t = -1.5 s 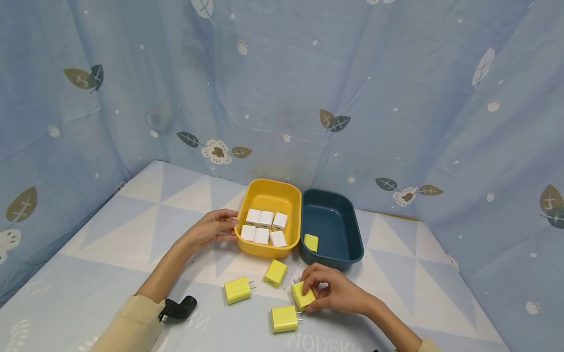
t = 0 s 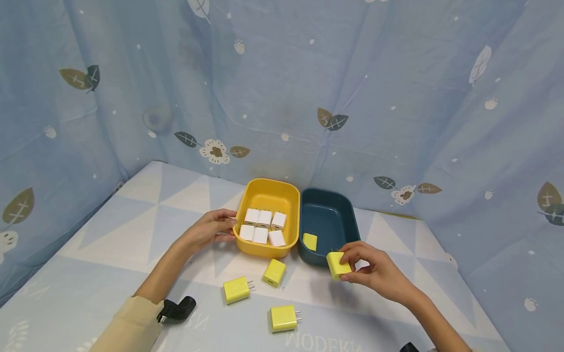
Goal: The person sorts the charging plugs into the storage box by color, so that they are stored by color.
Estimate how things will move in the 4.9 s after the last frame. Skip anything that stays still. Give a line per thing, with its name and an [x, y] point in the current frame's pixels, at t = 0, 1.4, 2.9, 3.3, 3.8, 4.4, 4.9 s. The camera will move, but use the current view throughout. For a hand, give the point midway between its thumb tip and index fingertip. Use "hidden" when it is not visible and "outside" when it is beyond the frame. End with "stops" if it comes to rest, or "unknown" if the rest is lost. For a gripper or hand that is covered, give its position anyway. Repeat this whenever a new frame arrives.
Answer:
yellow charging plug: [338, 265] [326, 243] stops
right hand: [340, 273] [326, 248] [302, 266] [283, 280] [273, 282] [274, 282] [284, 288]

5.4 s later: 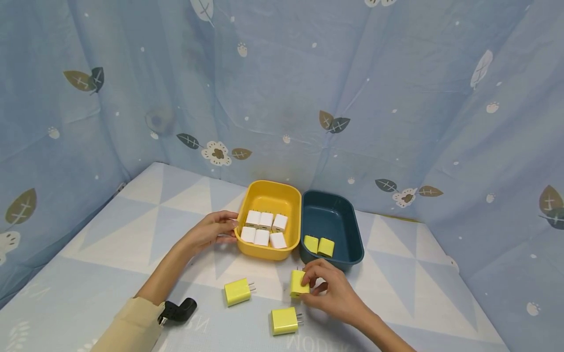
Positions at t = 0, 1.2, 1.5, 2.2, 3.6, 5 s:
yellow charging plug: [300, 285] [338, 256] [343, 252] [344, 245] [341, 252] [342, 252]
right hand: [298, 292] [340, 264] [344, 259] [344, 250] [340, 246] [277, 324]

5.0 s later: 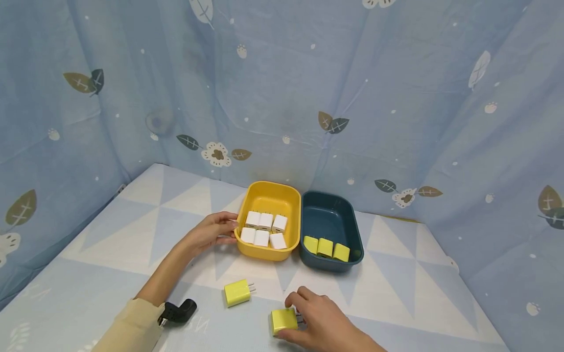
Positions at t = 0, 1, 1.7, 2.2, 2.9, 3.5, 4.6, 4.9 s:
yellow charging plug: [284, 321] [284, 323] [285, 320] [287, 319] [286, 319] [287, 318] [298, 305] [303, 295]
right hand: [277, 325] [277, 331] [279, 326] [284, 325] [283, 324] [284, 324] [297, 311] [303, 302]

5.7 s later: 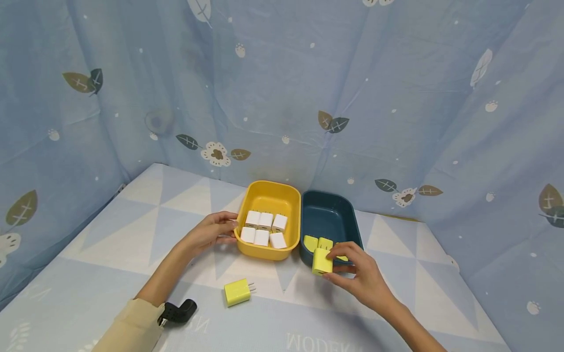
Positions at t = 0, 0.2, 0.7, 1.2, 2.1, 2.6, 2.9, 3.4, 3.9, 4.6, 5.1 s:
yellow charging plug: [323, 261] [324, 254] [325, 241] [322, 227] [314, 227] [310, 225] stops
right hand: [323, 269] [327, 261] [325, 242] [320, 230] [314, 228] [317, 228] [317, 227] [293, 239] [258, 272] [226, 298] [231, 295]

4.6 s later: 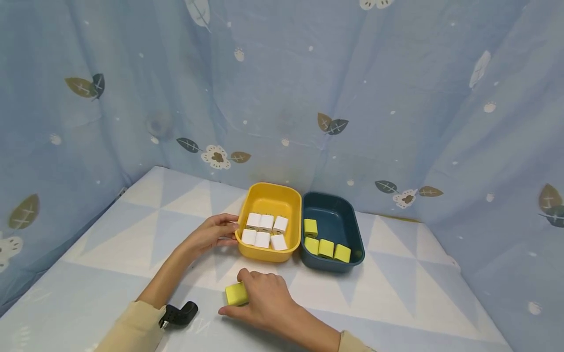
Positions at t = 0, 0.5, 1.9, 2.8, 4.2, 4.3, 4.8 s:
yellow charging plug: [237, 294] [238, 296] [253, 297] [287, 286] [323, 249] [325, 246] [330, 236]
right hand: [226, 300] [232, 297] [248, 302] [283, 291] [321, 255] [324, 252] [328, 241]

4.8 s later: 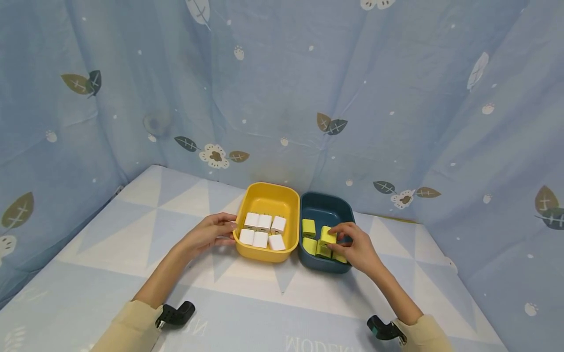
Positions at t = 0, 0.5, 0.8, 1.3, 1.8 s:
right hand: [326, 241] [326, 233] stops

